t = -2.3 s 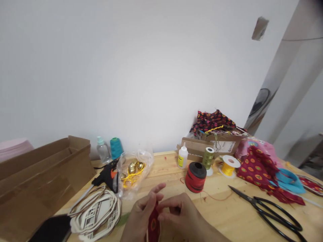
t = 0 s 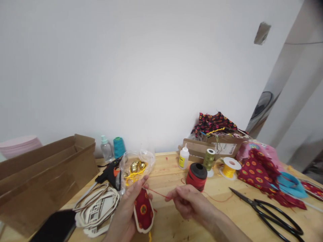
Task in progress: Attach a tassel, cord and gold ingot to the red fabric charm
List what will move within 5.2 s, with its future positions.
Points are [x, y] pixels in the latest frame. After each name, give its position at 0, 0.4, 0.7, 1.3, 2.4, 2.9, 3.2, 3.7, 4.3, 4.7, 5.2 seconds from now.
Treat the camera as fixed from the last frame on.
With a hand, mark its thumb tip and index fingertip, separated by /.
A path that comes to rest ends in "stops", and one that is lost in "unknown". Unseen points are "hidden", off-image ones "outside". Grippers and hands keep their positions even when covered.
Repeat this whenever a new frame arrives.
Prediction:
red fabric charm with wooden frame: [143, 210] [146, 214] [153, 225] [155, 221] [160, 207] [159, 227] [159, 227] [159, 221] [160, 226] [161, 225] [153, 231]
thin red cord: [159, 194] [162, 205] [170, 200] [167, 196] hidden hidden hidden hidden hidden [162, 201] [156, 209]
left hand: [144, 181]/[145, 175] [149, 185]/[151, 183] [162, 194]/[164, 199] [155, 187]/[161, 185] [159, 210]/[158, 176] [157, 195]/[162, 179] [151, 189]/[162, 179] [165, 196]/[169, 194] [159, 189]/[159, 199] [153, 185]/[153, 191] [145, 180]/[145, 184]
right hand: [177, 185]/[167, 201] [169, 198]/[166, 198] [165, 206]/[162, 193] [169, 198]/[167, 201] [169, 202]/[167, 208] [163, 207]/[162, 207] [164, 205]/[164, 209] [170, 201]/[168, 202] [165, 205]/[165, 207] [166, 206]/[166, 207] [183, 202]/[181, 204]

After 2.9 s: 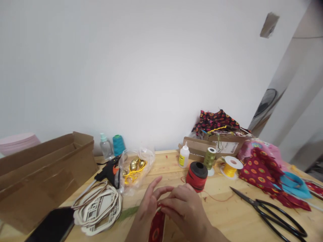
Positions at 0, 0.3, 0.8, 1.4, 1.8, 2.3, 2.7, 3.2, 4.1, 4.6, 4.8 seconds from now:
red fabric charm with wooden frame: [157, 227] [157, 227] [157, 222] [158, 226] [159, 224] [151, 230] [152, 229] [154, 229] [158, 233] stops
thin red cord: hidden hidden hidden hidden [160, 200] [155, 208] [156, 208] [162, 204] [165, 202] stops
left hand: [156, 194]/[161, 178] [150, 188]/[160, 178] [163, 195]/[167, 194] [157, 188]/[158, 198] [151, 184]/[152, 190] [144, 179]/[144, 183] [141, 178]/[143, 182] [157, 186]/[156, 193] [167, 194]/[167, 190] [167, 198]/[167, 185] [166, 196]/[166, 183]
right hand: [162, 206]/[160, 206] [162, 205]/[162, 208] [169, 200]/[167, 201] [163, 204]/[163, 206] [165, 205]/[165, 206] [182, 201]/[180, 203] [179, 211]/[178, 211] [176, 198]/[174, 205] [165, 202]/[167, 204] [166, 201]/[167, 195] [165, 210]/[162, 199]

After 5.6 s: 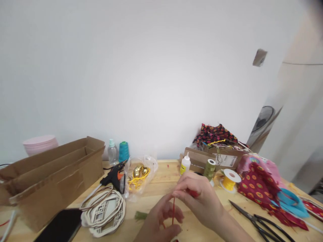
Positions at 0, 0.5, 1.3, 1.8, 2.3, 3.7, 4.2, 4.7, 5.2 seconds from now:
red fabric charm with wooden frame: [161, 238] [159, 240] [175, 226] [184, 218] hidden hidden [166, 195] [170, 201] [171, 200]
thin red cord: [174, 210] [172, 194] [180, 190] [184, 188] hidden hidden [165, 177] [165, 183] [166, 176]
left hand: [182, 228]/[179, 195] [174, 219]/[172, 186] [188, 210]/[184, 217] [178, 184]/[177, 205] unknown
right hand: [175, 191]/[174, 199] [181, 165]/[184, 171] [169, 221]/[174, 221] [184, 168]/[187, 171] [174, 201]/[178, 201] [165, 186]/[166, 190] [168, 173]/[170, 180] [168, 179]/[169, 184] [163, 185]/[166, 180]

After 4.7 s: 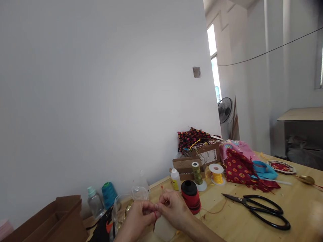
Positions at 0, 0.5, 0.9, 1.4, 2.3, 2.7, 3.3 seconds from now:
red fabric charm with wooden frame: [165, 229] [166, 227] [168, 229] [172, 228] [172, 221] [173, 224] [168, 219]
thin red cord: [155, 211] [155, 202] [157, 204] [160, 205] [162, 203] [164, 197] [164, 198]
left hand: [163, 213]/[161, 214] [161, 205]/[158, 207] [161, 205]/[158, 205] [161, 206]/[160, 206] [162, 203]/[162, 203] [163, 204]/[163, 195] [163, 206]/[161, 199]
right hand: [158, 204]/[161, 209] [154, 214]/[157, 207] [156, 211]/[161, 211] [158, 208]/[163, 207] [165, 199]/[163, 205] [167, 199]/[166, 201] [168, 201]/[169, 204]

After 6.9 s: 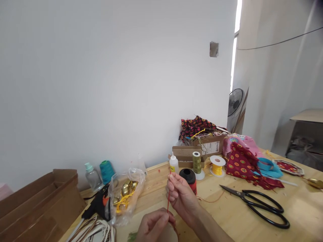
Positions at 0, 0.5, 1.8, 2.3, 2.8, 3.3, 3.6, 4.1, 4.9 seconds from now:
red fabric charm with wooden frame: [169, 234] hidden [163, 239] outside [164, 228] [160, 204] [165, 199] [177, 193] [173, 215]
thin red cord: [168, 202] [168, 210] [160, 216] [159, 217] [166, 185] [183, 189] [190, 190] [199, 169] hidden
right hand: [171, 176]/[171, 180] [159, 187]/[161, 193] [151, 207]/[150, 212] [152, 209]/[151, 211] [167, 181]/[164, 184] [192, 171]/[190, 173] [197, 170]/[198, 172] [202, 161]/[205, 160] unknown

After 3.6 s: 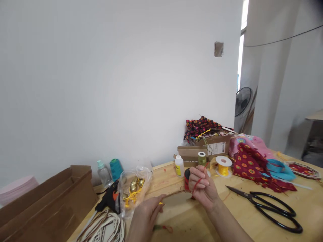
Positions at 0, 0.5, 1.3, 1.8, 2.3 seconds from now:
red fabric charm with wooden frame: [172, 195] [183, 190] [178, 211] [175, 227] [173, 209]
thin red cord: [195, 187] [204, 167] hidden hidden hidden
left hand: [163, 204]/[166, 208] [167, 206]/[172, 208] [155, 203]/[161, 191] [169, 211]/[172, 212] [169, 208]/[168, 197]
right hand: [202, 169]/[203, 170] [207, 160]/[210, 159] unknown

